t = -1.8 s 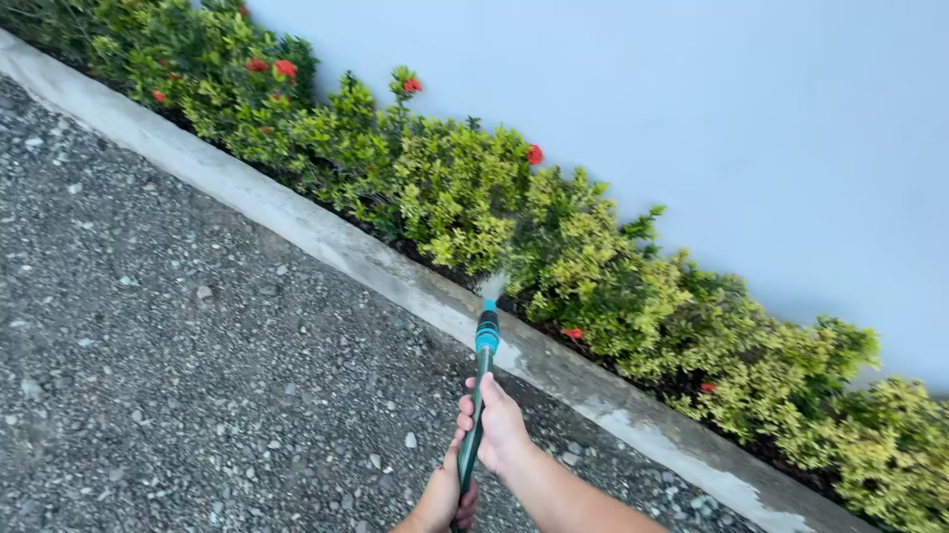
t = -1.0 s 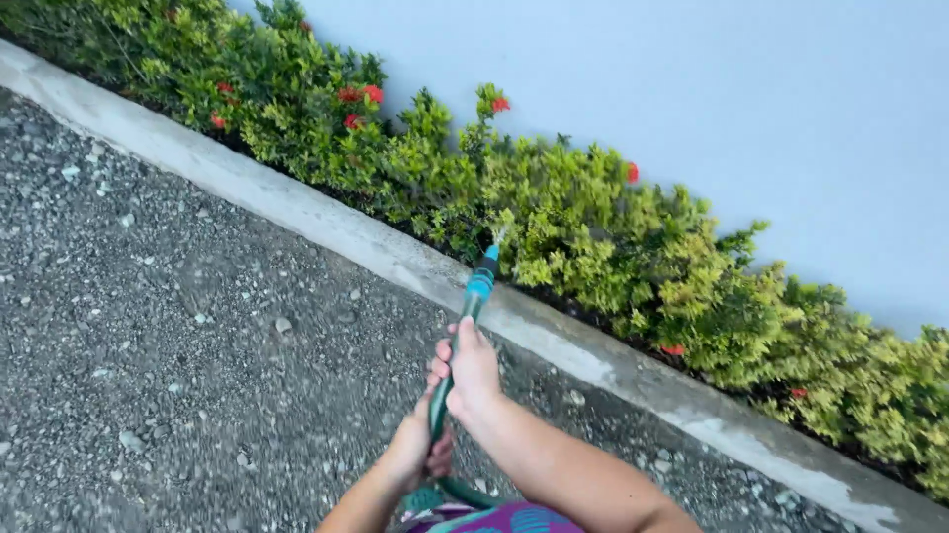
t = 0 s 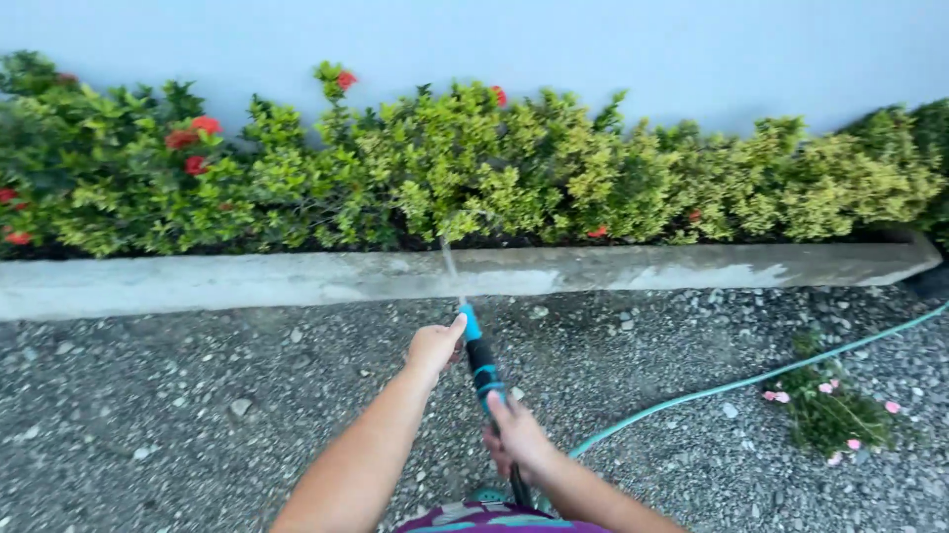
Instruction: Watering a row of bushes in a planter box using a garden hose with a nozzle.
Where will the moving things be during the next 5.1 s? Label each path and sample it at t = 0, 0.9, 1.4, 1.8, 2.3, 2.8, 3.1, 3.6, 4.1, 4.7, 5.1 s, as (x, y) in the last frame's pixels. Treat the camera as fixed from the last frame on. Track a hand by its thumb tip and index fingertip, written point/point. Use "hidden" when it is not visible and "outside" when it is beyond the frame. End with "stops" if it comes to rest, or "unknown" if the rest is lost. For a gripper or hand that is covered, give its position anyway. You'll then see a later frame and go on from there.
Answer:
green garden hose with blue and black nozzle: (486, 379) (504, 379) (511, 378) (515, 377) (524, 371) (512, 374) (495, 366) (479, 338) (467, 347) (477, 353) (478, 350)
left hand: (464, 319)/(459, 343) (473, 315)/(490, 316) (497, 310)/(493, 321) (488, 311)/(498, 320) (488, 317)/(494, 341) (519, 469)/(523, 473) (524, 479)/(535, 472) (500, 429)/(506, 427) (502, 439)/(506, 434) (504, 443)/(504, 443) (504, 442)/(504, 446)
right hand: (492, 393)/(489, 409) (524, 392)/(503, 412) (524, 392)/(519, 409) (532, 389)/(512, 408) (537, 386)/(519, 404) (524, 387)/(504, 407) (507, 379)/(487, 398) (492, 384)/(482, 405) (486, 388)/(479, 412) (494, 392)/(484, 415) (495, 391)/(485, 414)

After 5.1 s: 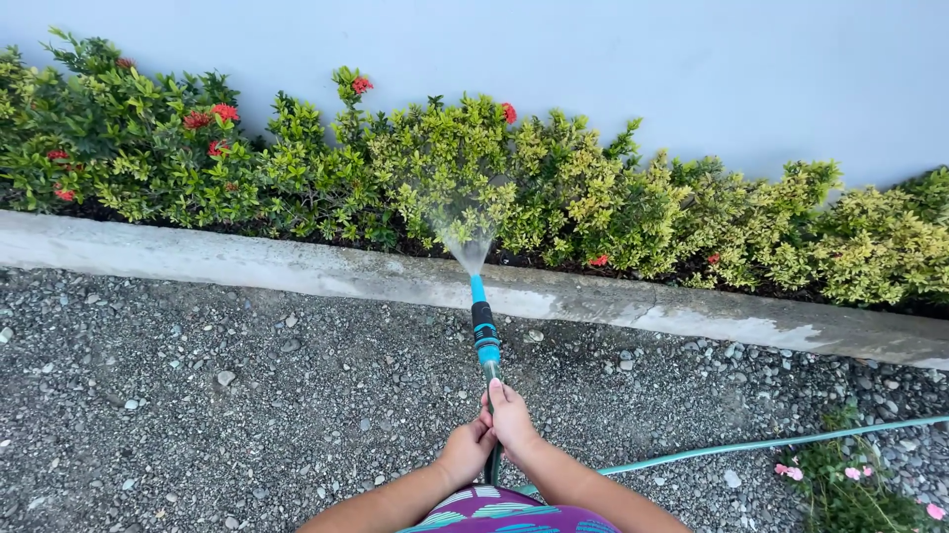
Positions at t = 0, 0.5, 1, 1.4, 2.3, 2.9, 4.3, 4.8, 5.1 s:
green garden hose with blue and black nozzle: (486, 338) (485, 337) (484, 337) (483, 337) (483, 336) (496, 333) outside (349, 305) (389, 306)
left hand: (498, 430)/(498, 435) (498, 429)/(500, 430) (497, 428)/(498, 428) (496, 427)/(497, 432) (496, 426)/(495, 428) (502, 420)/(508, 418) outside (307, 317)/(312, 317) (393, 243)/(373, 279)
right hand: (496, 379)/(483, 399) (493, 377)/(481, 398) (493, 377)/(482, 398) (492, 377)/(481, 398) (493, 376)/(479, 396) (497, 371)/(484, 391) outside (350, 339)/(334, 354) (384, 352)/(371, 367)

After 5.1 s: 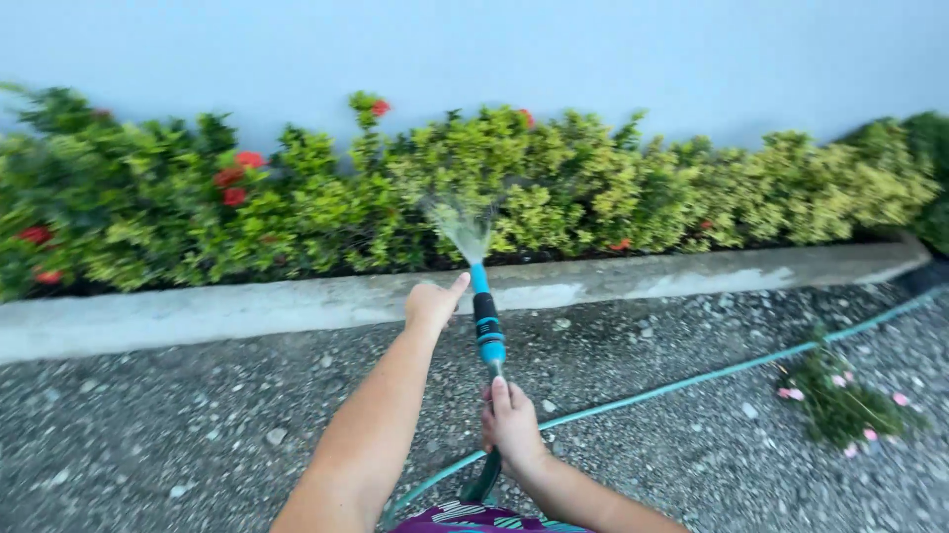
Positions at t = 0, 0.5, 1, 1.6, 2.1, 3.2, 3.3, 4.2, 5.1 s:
green garden hose with blue and black nozzle: (489, 335) (478, 337) (479, 335) (473, 339) (475, 339) (491, 339) (490, 339) (477, 344) (468, 348)
left hand: (467, 275)/(450, 312) (476, 282)/(471, 296) (463, 277)/(458, 296) (470, 289)/(454, 295) (473, 288)/(467, 294) (460, 291)/(469, 308) (453, 295)/(468, 307) (464, 294)/(460, 298) (433, 294)/(444, 301)

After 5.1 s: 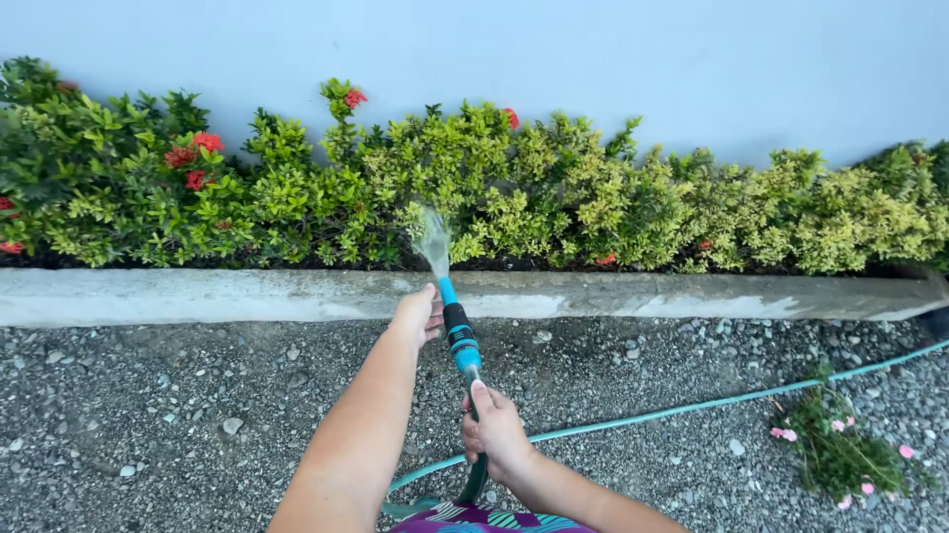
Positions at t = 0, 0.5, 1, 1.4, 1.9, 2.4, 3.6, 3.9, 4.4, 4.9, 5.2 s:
green garden hose with blue and black nozzle: (463, 342) (458, 343) (460, 349) (451, 361) (454, 373) (470, 360) (502, 302) (503, 293) (497, 289) (511, 351) (512, 374)
left hand: (432, 285)/(442, 293) (452, 283)/(442, 292) (433, 335)/(436, 348) (462, 472)/(469, 496) (467, 500)/(456, 505) (468, 509)/(463, 501) (543, 421)/(532, 430) (538, 406)/(528, 412) (518, 407)/(512, 407) (494, 422)/(495, 467) (496, 454)/(489, 508)
right hand: (478, 381)/(466, 405) (469, 388)/(456, 409) (472, 384)/(457, 403) (464, 390)/(450, 409) (459, 403)/(444, 423) (473, 404)/(455, 422) (514, 336)/(506, 356) (514, 324)/(505, 345) (507, 323)/(496, 340) (511, 383)/(496, 400) (516, 409)/(500, 430)

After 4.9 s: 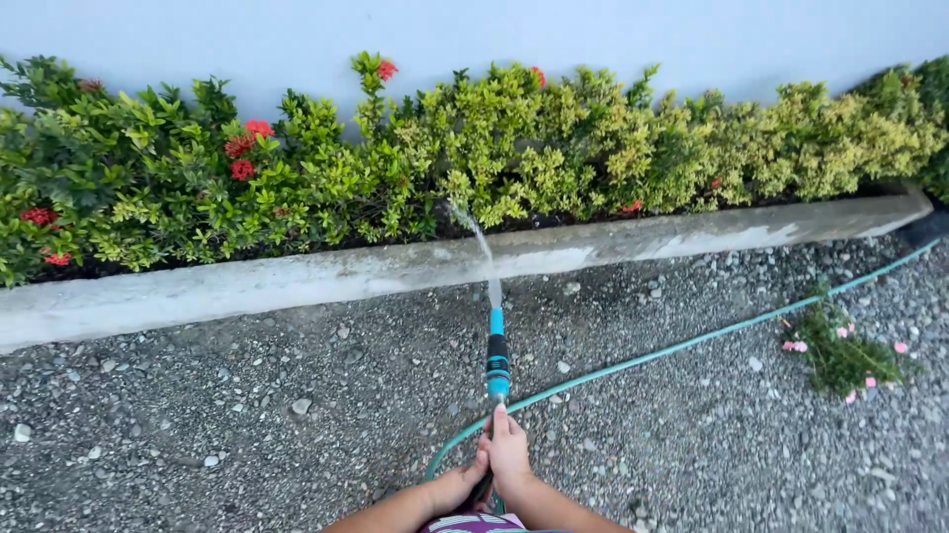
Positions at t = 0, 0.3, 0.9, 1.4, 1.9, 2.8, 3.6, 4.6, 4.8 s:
green garden hose with blue and black nozzle: (498, 372) (502, 398) (498, 429) (480, 437) (477, 426) (460, 390) (450, 400) (462, 359) (466, 357)
left hand: (486, 449)/(491, 493) (492, 484)/outside (523, 531)/outside (460, 445)/(468, 442) (457, 351)/(462, 359) outside outside (508, 503)/(501, 498) (513, 499)/(509, 490)
right hand: (501, 406)/(487, 425) (508, 435)/(493, 459) (519, 472)/(510, 499) (502, 481)/(501, 511) (493, 481)/(491, 511) (478, 443)/(471, 475) (465, 448)/(456, 480) (475, 399)/(467, 429) (480, 395)/(472, 424)

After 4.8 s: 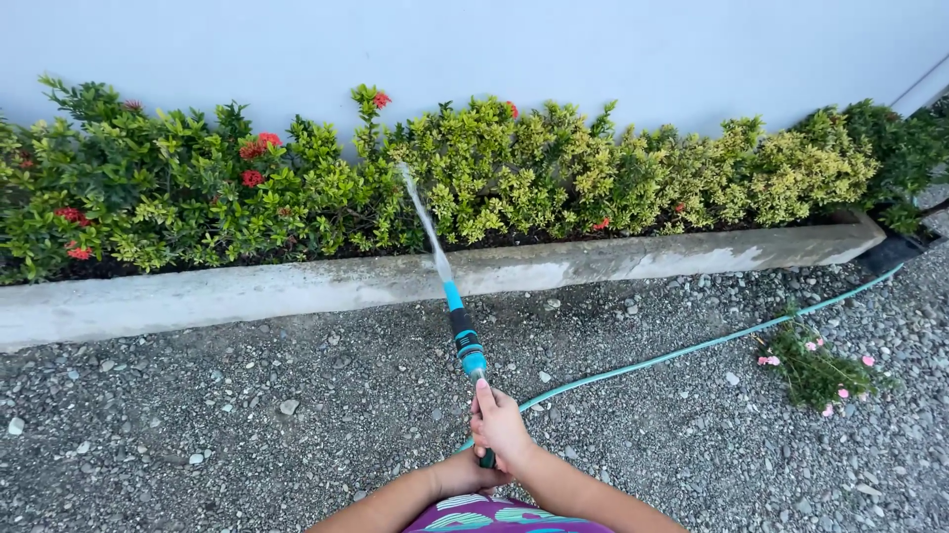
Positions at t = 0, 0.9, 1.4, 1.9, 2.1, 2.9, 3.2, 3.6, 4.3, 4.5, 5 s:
green garden hose with blue and black nozzle: (469, 346) (474, 344) (472, 344) (473, 340) (477, 343) (428, 261) (411, 296) (412, 300) (426, 288) stops
left hand: (512, 480)/(509, 473) (510, 484)/(513, 470) (510, 484)/(514, 471) (512, 481)/(509, 475) (516, 475)/(512, 474) (439, 353)/(459, 380) (430, 397)/(443, 422) (430, 394)/(440, 419) (455, 358)/(463, 389) stops
right hand: (481, 380)/(474, 407) (490, 387)/(478, 410) (489, 387)/(478, 410) (488, 381)/(479, 406) (490, 374)/(482, 400) (441, 301)/(425, 313) (421, 337)/(408, 350) (422, 334)/(412, 349) (442, 311)/(435, 328) stops

